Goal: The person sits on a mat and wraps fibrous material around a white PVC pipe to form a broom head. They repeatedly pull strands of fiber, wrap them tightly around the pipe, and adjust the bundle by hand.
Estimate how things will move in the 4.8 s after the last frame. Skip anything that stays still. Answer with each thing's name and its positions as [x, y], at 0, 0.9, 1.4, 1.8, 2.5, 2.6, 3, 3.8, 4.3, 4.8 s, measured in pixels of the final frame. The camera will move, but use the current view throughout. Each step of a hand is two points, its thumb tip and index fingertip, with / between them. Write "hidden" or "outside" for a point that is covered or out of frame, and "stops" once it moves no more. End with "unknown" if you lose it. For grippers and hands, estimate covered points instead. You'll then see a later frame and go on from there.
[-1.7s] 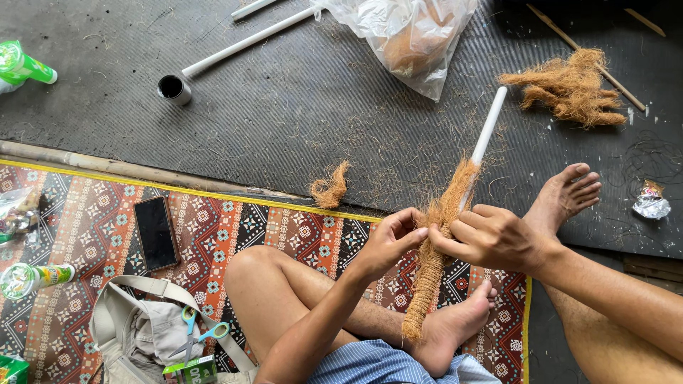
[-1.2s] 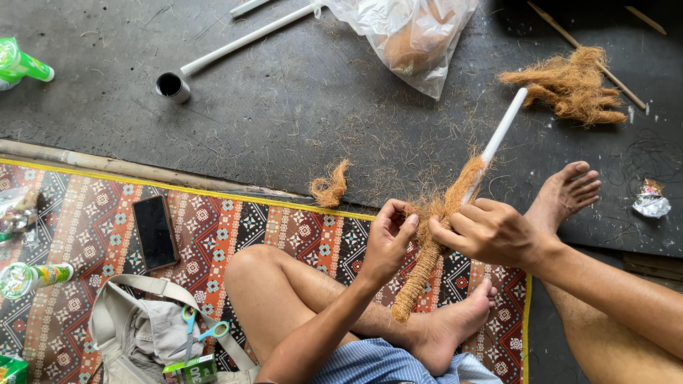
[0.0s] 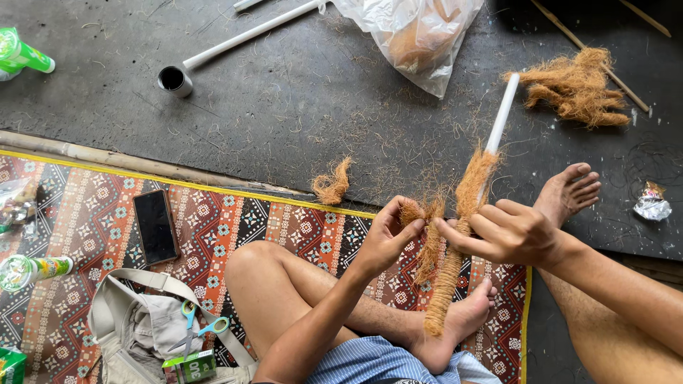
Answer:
white PVC pipe wrapped in coconut fiber: [471, 205] [512, 182] [517, 180] [499, 192] [494, 195] [493, 195] [503, 192] [516, 175] [553, 176] outside
small tuft of coconut fiber: [410, 213] [460, 218] [463, 204] [448, 188] [470, 174] [471, 178] [465, 198] [460, 203] [387, 174] [387, 198]
long strip of coconut fiber: [430, 243] [453, 243] [469, 243] stops
short bamboo thread spool: hidden [540, 168] [541, 171] [530, 177] [528, 175] [530, 174] [539, 170] [543, 166] [583, 183] hidden
left hand: [421, 224]/[419, 214] [482, 216]/[467, 210] [480, 203]/[464, 199] [455, 191]/[449, 193] [462, 170]/[464, 170] [453, 170]/[458, 171] [437, 180]/[451, 197] [471, 197]/[461, 198] [383, 179]/[379, 178] [380, 201]/[378, 201]
right hand: [461, 229]/[439, 221] [507, 163]/[507, 165] [510, 166]/[510, 169] [497, 178]/[494, 175] [492, 180]/[488, 178] [493, 178]/[491, 178] [500, 173]/[501, 179] [509, 163]/[505, 168] [540, 175]/[536, 174] outside

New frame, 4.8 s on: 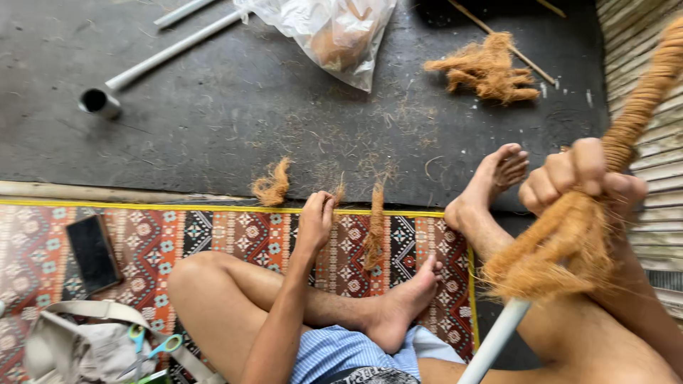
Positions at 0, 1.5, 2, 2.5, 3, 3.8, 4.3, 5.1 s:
white PVC pipe wrapped in coconut fiber: [582, 208] [434, 224] [409, 215] [394, 233] [391, 233] [385, 244] stops
small tuft of coconut fiber: [336, 194] [343, 208] stops
left hand: [332, 198]/[330, 198] [417, 230]/[416, 218] [392, 255]/[403, 239] [391, 269]/[409, 245] [397, 271]/[404, 256] [397, 273]/[411, 259] [399, 278]/[413, 262] [387, 273]/[391, 262]
right hand: [616, 178]/[590, 187] [427, 251]/[430, 251] [416, 274]/[413, 271] [414, 298]/[407, 287] [419, 295]/[409, 285] [421, 308]/[409, 301] [424, 303]/[413, 297] [419, 307]/[407, 295]

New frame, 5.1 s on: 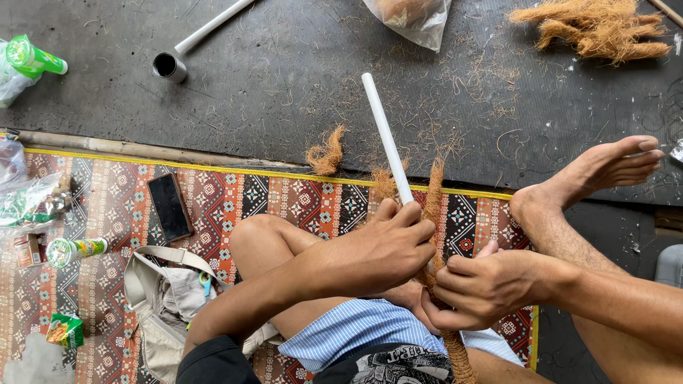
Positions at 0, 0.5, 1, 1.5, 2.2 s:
white PVC pipe wrapped in coconut fiber: [416, 235] [424, 235] [439, 215] [431, 215] [431, 215]
left hand: [412, 266]/[417, 254] [439, 264]/[441, 247] [428, 259]/[435, 245] stops
right hand: [444, 303]/[431, 290] [448, 294]/[437, 285] [451, 268]/[437, 267] [445, 269]/[432, 271] [446, 276]/[434, 274]

